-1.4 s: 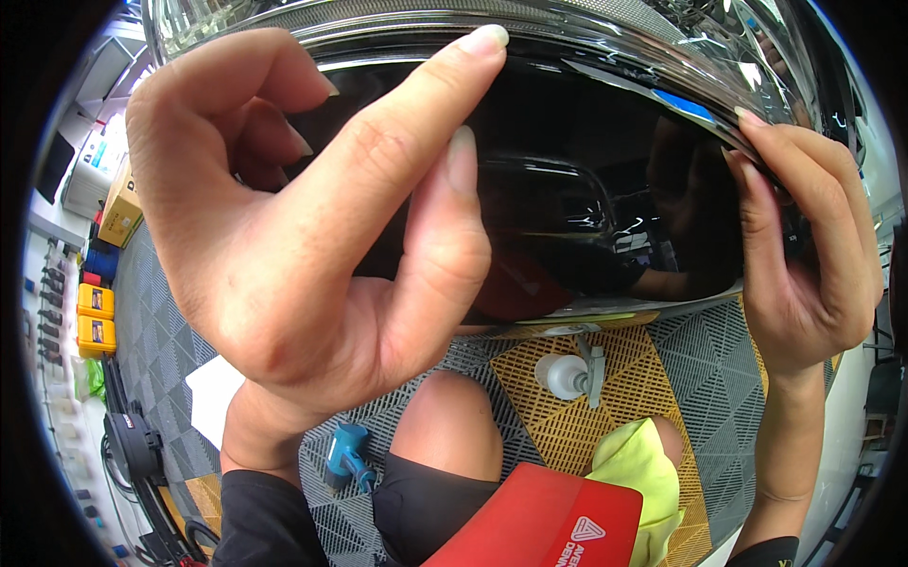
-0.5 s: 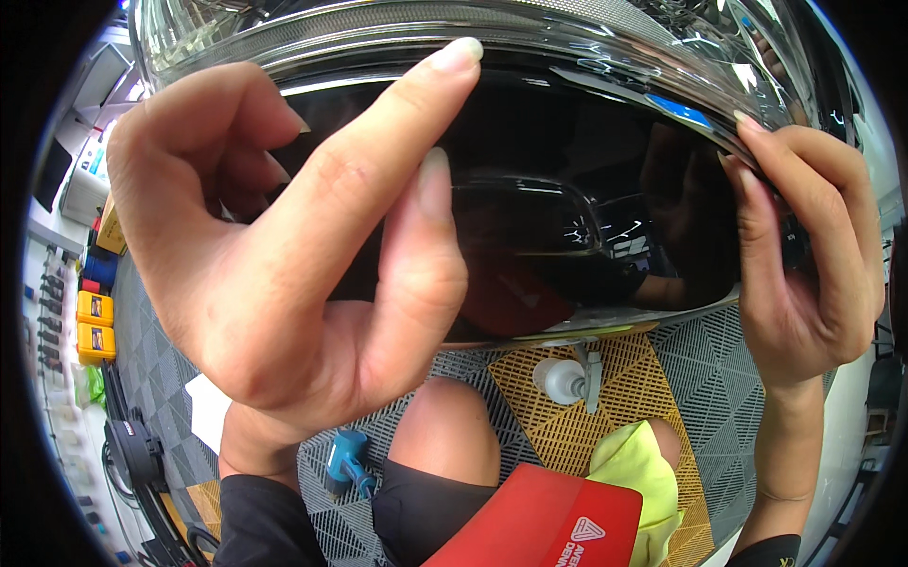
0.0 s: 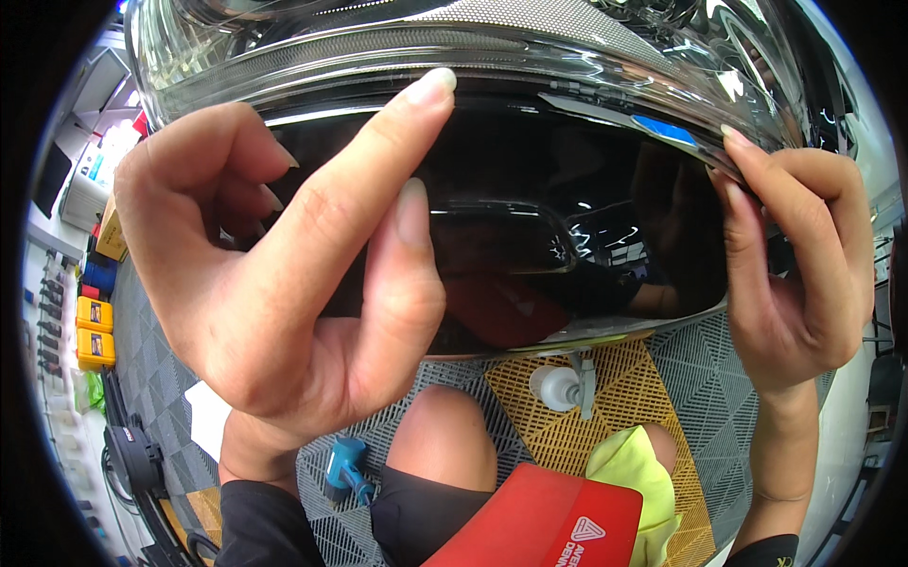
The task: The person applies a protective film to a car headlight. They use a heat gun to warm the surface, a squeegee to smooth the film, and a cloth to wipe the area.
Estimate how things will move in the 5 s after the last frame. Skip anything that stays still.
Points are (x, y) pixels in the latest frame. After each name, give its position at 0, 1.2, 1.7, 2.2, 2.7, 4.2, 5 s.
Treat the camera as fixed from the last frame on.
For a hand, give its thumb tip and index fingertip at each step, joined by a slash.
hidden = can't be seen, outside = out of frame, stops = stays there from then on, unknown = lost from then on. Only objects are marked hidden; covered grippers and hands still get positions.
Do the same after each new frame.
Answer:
slim utility knife with blue tip: (688, 142) (714, 154) (708, 156) (721, 161) (712, 155) (711, 166) (715, 172)
left hand: (360, 208)/(395, 93) (347, 202)/(375, 101) (343, 205)/(377, 104) (370, 223)/(390, 100) (479, 256)/(417, 57) (438, 116)/outside unknown
right hand: (744, 191)/(739, 140) (760, 196)/(758, 150) (761, 202)/(758, 158) (775, 210)/(773, 161) (772, 203)/(769, 159) (761, 206)/(764, 162) (760, 206)/(769, 160)

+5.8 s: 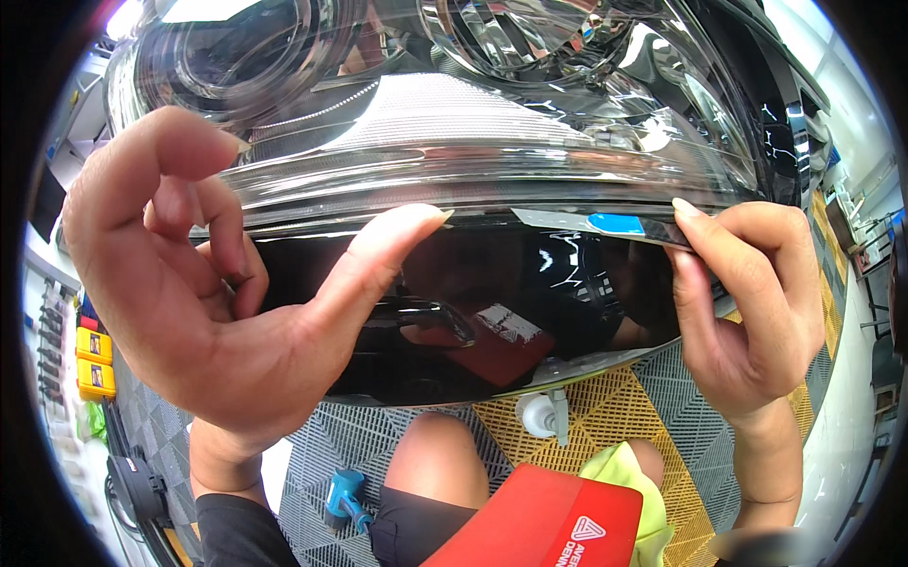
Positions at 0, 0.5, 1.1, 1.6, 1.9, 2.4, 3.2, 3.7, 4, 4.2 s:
slim utility knife with blue tip: (641, 228) (641, 230) (661, 227) (686, 231) (701, 233) (716, 236) (730, 236) (739, 231) (744, 230) (747, 231)
left hand: (365, 224)/(202, 95) (360, 225)/(208, 101) (352, 221)/(209, 110) (341, 228)/(250, 176) (333, 232)/(239, 171) (295, 238)/(213, 179) (309, 237)/(195, 143) (306, 229)/(185, 143) (300, 224)/(214, 190) (296, 224)/(219, 204)
right hand: (695, 245)/(693, 207) (696, 249)/(695, 207) (710, 245)/(710, 205) (727, 251)/(729, 215) (737, 252)/(738, 214) (753, 254)/(752, 218) (765, 252)/(765, 219) (771, 244)/(773, 215) stops

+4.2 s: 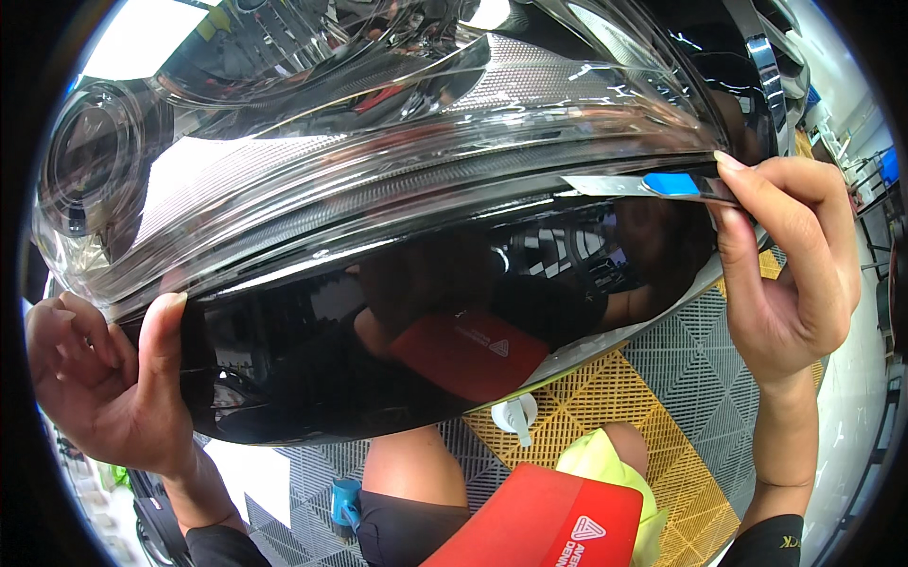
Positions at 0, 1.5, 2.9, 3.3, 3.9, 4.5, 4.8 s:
slim utility knife with blue tip: (692, 187) (716, 190) (730, 190) (731, 175) (734, 175) (741, 177) (745, 179)
left hand: (160, 298)/(97, 310) (153, 295)/(99, 318) (155, 299)/(82, 283) (157, 297)/(79, 280) (158, 297)/(82, 287) (158, 299)/(79, 285) (157, 296)/(77, 280)
right hand: (739, 202)/(733, 160) (750, 207)/(751, 173) (776, 211)/(780, 177) (775, 189)/(774, 152) (775, 189)/(773, 154) (778, 195)/(775, 157) (780, 195)/(778, 162)

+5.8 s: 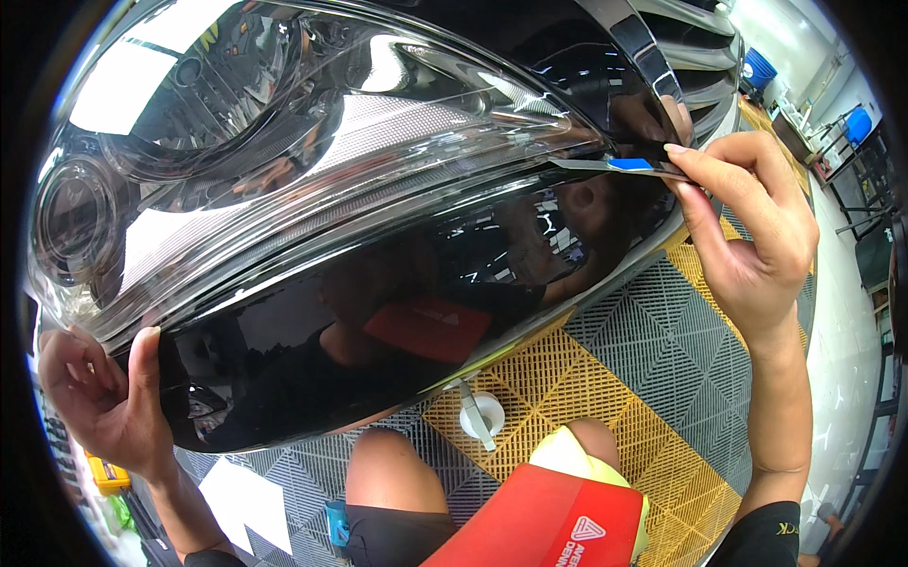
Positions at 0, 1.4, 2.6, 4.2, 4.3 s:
slim utility knife with blue tip: (650, 167) (669, 176) (562, 227) (569, 226) (569, 225)
left hand: (140, 332)/(84, 327) (145, 326)/(87, 326) (182, 307)/(112, 315) stops
right hand: (691, 182)/(684, 148) (704, 196)/(702, 165) (584, 188)/(593, 187) (581, 176)/(587, 168) (581, 176)/(588, 169)

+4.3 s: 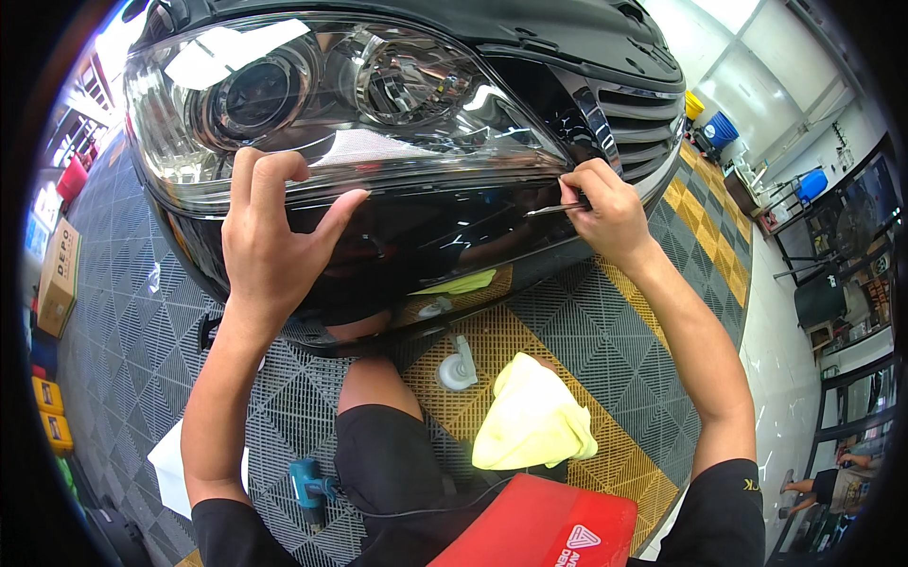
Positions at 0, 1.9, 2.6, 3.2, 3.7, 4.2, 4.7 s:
slim utility knife with blue tip: (558, 208) (561, 213) (557, 214) (516, 305) (496, 352) (484, 381) (480, 388)
red squeegee: (545, 530) (545, 530) (545, 530) (545, 530) (525, 489) (486, 116) (517, 130)
right hand: (566, 187)/(571, 183) (566, 188)/(572, 183) (566, 193)/(573, 193) (513, 329)/(509, 326) (475, 395)/(476, 398) stops

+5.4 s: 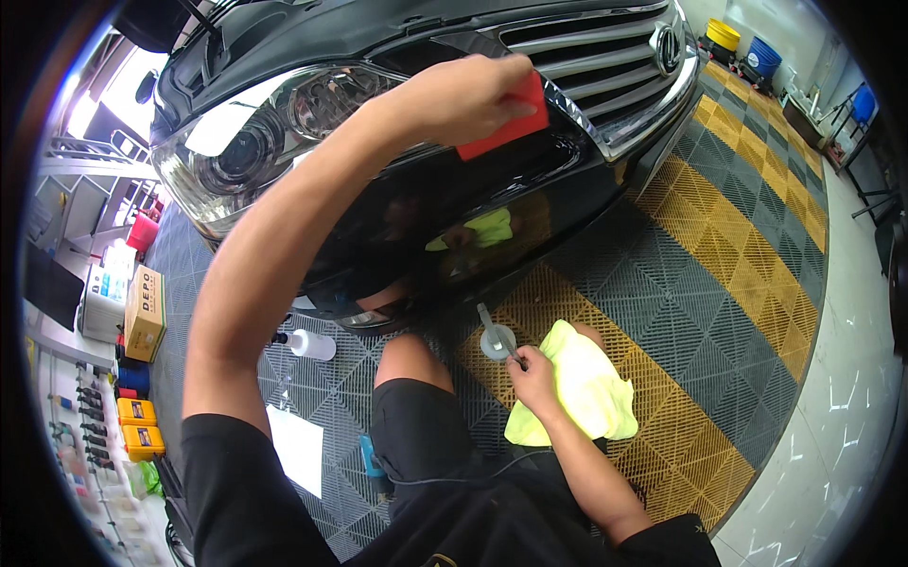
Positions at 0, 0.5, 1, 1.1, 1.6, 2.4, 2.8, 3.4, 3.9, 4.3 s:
red squeegee: (511, 116) (394, 113) (481, 88) (483, 90) (421, 100) (496, 161) (390, 135) (472, 129) (462, 107) (478, 119)
left hand: (519, 98)/(505, 77) (409, 84)/(375, 80) (502, 70)/(473, 53) (510, 69)/(481, 51) (441, 71)/(407, 67) (516, 138)/(484, 132) (414, 107)/(386, 106) (496, 112)/(474, 97) (480, 102)/(465, 85) (504, 107)/(481, 90)

